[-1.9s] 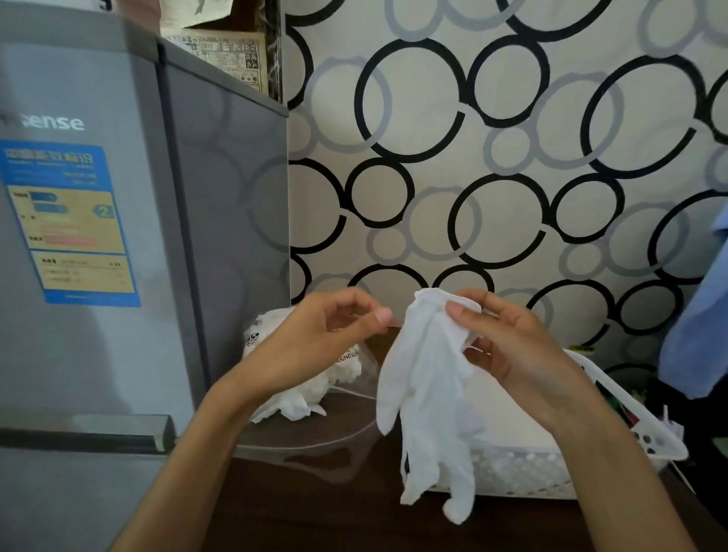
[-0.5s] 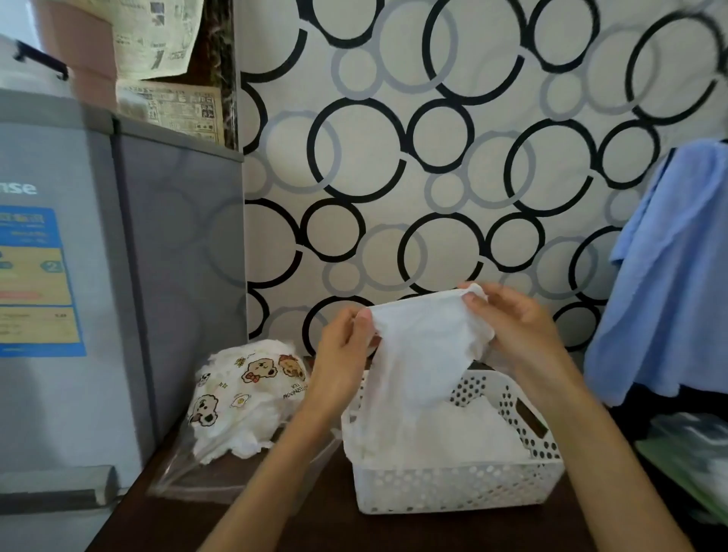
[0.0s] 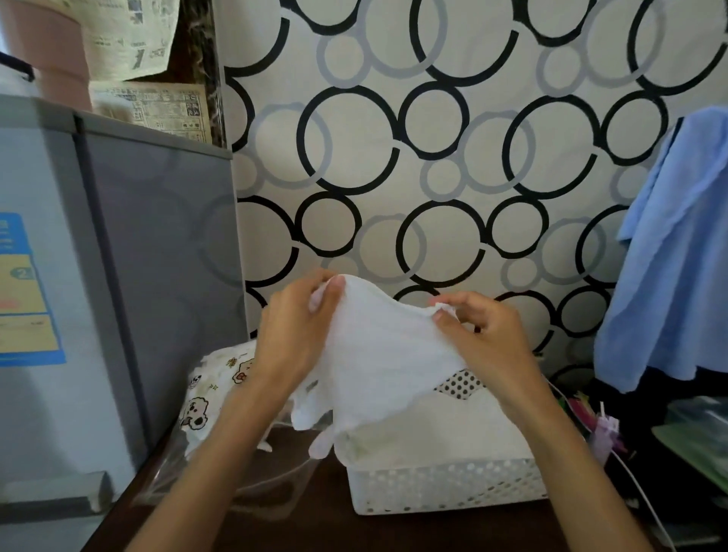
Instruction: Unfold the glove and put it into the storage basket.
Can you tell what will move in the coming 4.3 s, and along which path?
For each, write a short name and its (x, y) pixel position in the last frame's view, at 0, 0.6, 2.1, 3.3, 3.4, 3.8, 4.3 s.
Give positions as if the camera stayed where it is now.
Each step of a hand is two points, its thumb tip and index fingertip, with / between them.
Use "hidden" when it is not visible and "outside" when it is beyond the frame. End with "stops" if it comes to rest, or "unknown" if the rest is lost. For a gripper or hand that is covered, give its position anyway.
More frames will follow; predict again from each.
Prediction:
white glove: (375, 359) (425, 423) (425, 428) (422, 434) stops
clear cartoon-printed bag of gloves: (222, 421) (222, 421) (222, 421) (234, 418) (238, 417) (232, 430) (222, 438)
left hand: (340, 273)/(346, 285) (416, 368)/(409, 362) (384, 415)/(395, 384) (247, 391)/(243, 399) (248, 401)/(246, 401) (273, 441)/(278, 403) (248, 391)/(245, 393)
right hand: (436, 307)/(428, 302) (478, 391)/(471, 380) (477, 446)/(454, 398) (268, 441)/(268, 439) (277, 427)/(281, 414) (281, 396)/(283, 410) (271, 443)/(256, 440)

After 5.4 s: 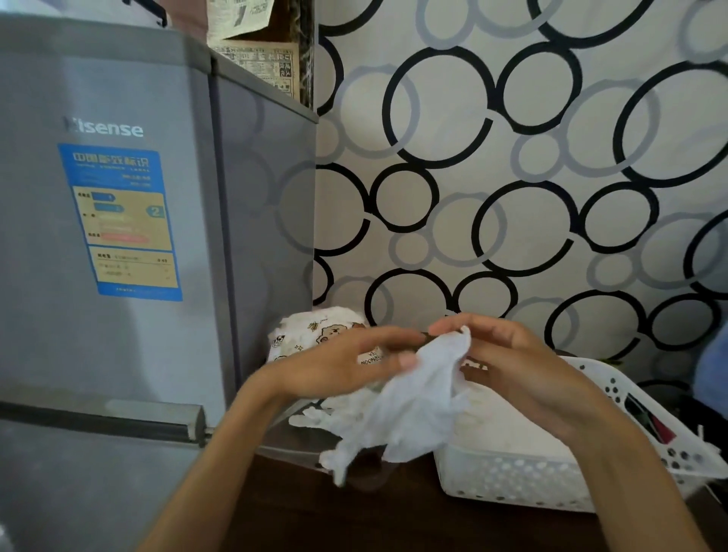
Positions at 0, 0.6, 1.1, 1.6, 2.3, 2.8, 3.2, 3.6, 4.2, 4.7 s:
white glove: (409, 404) (430, 390) (518, 341) (636, 316) (566, 413) (557, 420) (548, 421) stops
white glove: hidden hidden hidden hidden hidden hidden hidden (356, 421) (350, 413) (382, 381)
clear cartoon-printed bag of gloves: (318, 387) (318, 387) (318, 387) (318, 387) (318, 387) (318, 387) (318, 387) (331, 383) (331, 372) (327, 380)
left hand: (418, 355)/(430, 342) (424, 350)/(434, 358) (434, 295)/(435, 325) (469, 266)/(460, 268) (514, 351)/(501, 338) (493, 454)/(499, 384) (476, 382)/(483, 327) (322, 391)/(343, 395) (345, 348)/(363, 323) (342, 358)/(362, 352)
right hand: (443, 339)/(423, 335) (434, 322)/(443, 317) (569, 272)/(559, 277) (606, 279)/(591, 288) (610, 366)/(609, 370) (571, 439)/(576, 399) (571, 390)/(567, 359) (389, 397)/(375, 385) (367, 399)/(364, 393) (416, 342)/(403, 343)

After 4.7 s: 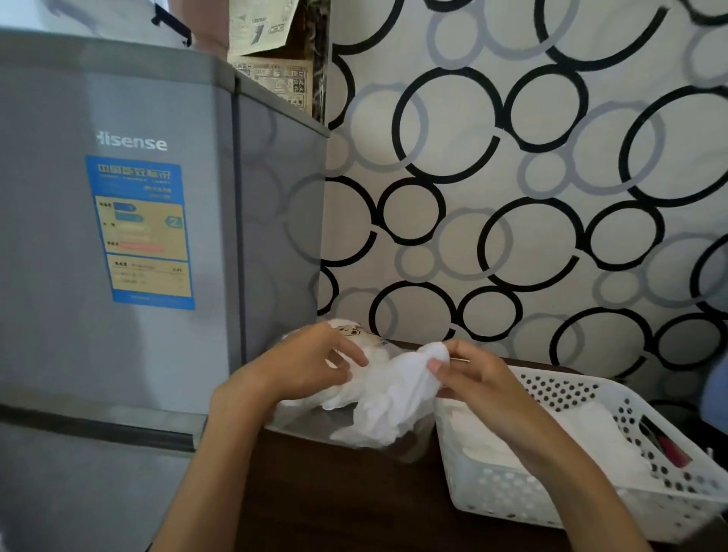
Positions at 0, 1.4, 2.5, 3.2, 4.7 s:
white glove: (392, 396) (471, 387) (415, 409) (503, 393) (533, 430)
clear cartoon-printed bag of gloves: (336, 393) (315, 378) stops
left hand: (352, 371)/(371, 365) (459, 364)/(441, 278) (468, 342)/(442, 334) (457, 329)/(465, 336) (561, 361)/(534, 339)
right hand: (427, 358)/(414, 357) (472, 349)/(467, 328) (484, 361)/(478, 357) (575, 310)/(561, 316) (596, 391)/(608, 391)

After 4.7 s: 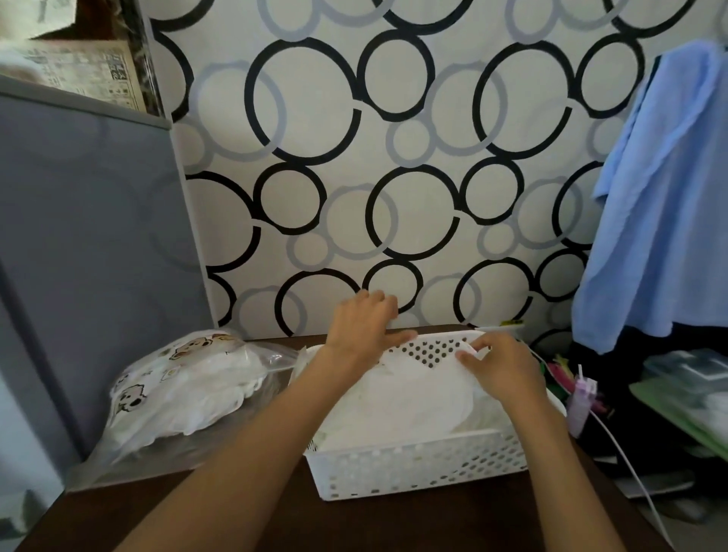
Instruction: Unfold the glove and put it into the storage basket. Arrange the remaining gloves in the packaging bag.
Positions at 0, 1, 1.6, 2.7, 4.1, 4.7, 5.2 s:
white glove: (400, 401) (400, 413) (389, 428) stops
clear cartoon-printed bag of gloves: (188, 398) (188, 398) (210, 407) (161, 443) (180, 493) (173, 475) (186, 466)
left hand: (418, 326)/(395, 309) (367, 452)/(384, 387) (139, 415)/(172, 374) (110, 304)/(113, 307) (117, 431)/(121, 423) (103, 415)/(76, 479) (111, 409)/(116, 434)
right hand: (454, 347)/(468, 343) (436, 440)/(416, 383) (204, 413)/(216, 330) outside (189, 509)/(180, 472) (121, 521)/(160, 420) (133, 544)/(145, 505)

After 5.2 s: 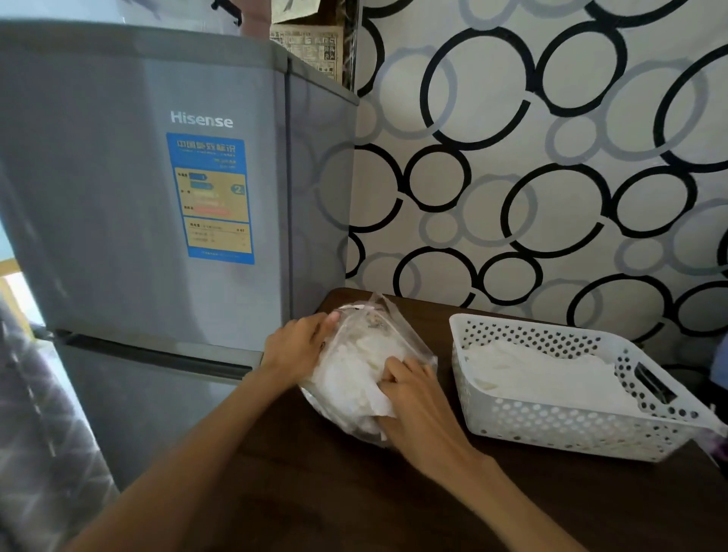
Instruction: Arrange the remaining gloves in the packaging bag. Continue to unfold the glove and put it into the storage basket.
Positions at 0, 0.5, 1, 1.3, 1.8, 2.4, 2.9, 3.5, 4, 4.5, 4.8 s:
white glove: (358, 381) (389, 371) (409, 371) (422, 359) (439, 370) (443, 369) (500, 335) (582, 309) (608, 327) (625, 295) (623, 299)
clear cartoon-printed bag of gloves: (362, 370) (371, 372) (370, 367) (366, 361) (370, 359) (362, 354) (363, 353) (372, 357) stops
left hand: (335, 314)/(326, 333) (391, 373)/(399, 324) (391, 361)/(395, 325) (430, 388)/(420, 315) (420, 377)/(402, 337) (392, 374)/(395, 325) (391, 382)/(394, 327) (553, 343)/(514, 264) (540, 309)/(536, 325) (524, 264)/(531, 288) (512, 235)/(509, 254)
right hand: (365, 400)/(364, 381) (375, 399)/(390, 346) (421, 331)/(416, 336) (427, 312)/(417, 315) (481, 333)/(470, 335) (439, 320)/(467, 353) (525, 260)/(553, 310) (555, 240)/(551, 257) (623, 292)/(611, 292) (667, 262)/(644, 273) (637, 262)/(620, 274)

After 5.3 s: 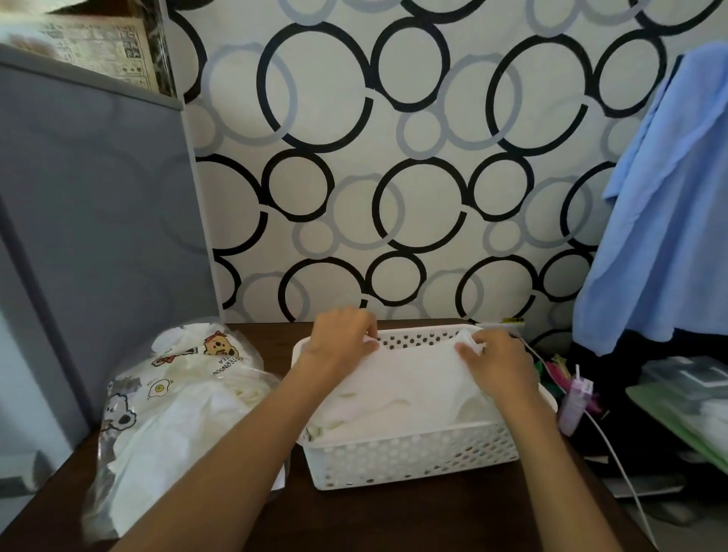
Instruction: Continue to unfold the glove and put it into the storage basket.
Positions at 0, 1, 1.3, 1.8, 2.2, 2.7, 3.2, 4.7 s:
white glove: hidden (167, 480) (167, 480) (175, 462) (242, 426) (282, 441) (279, 398) (380, 308)
left hand: (381, 334)/(376, 326) (275, 370)/(287, 367) (208, 437)/(240, 399) (223, 401)/(233, 391) (220, 414)/(233, 394) (232, 441)/(261, 393) (259, 341)/(268, 357) (302, 265)/(309, 269)
right hand: (460, 337)/(470, 331) (421, 370)/(409, 348) (237, 430)/(246, 397) (149, 460)/(190, 414) (261, 358)/(244, 368) (274, 390)/(258, 385) (322, 364)/(310, 323) (456, 252)/(470, 303)

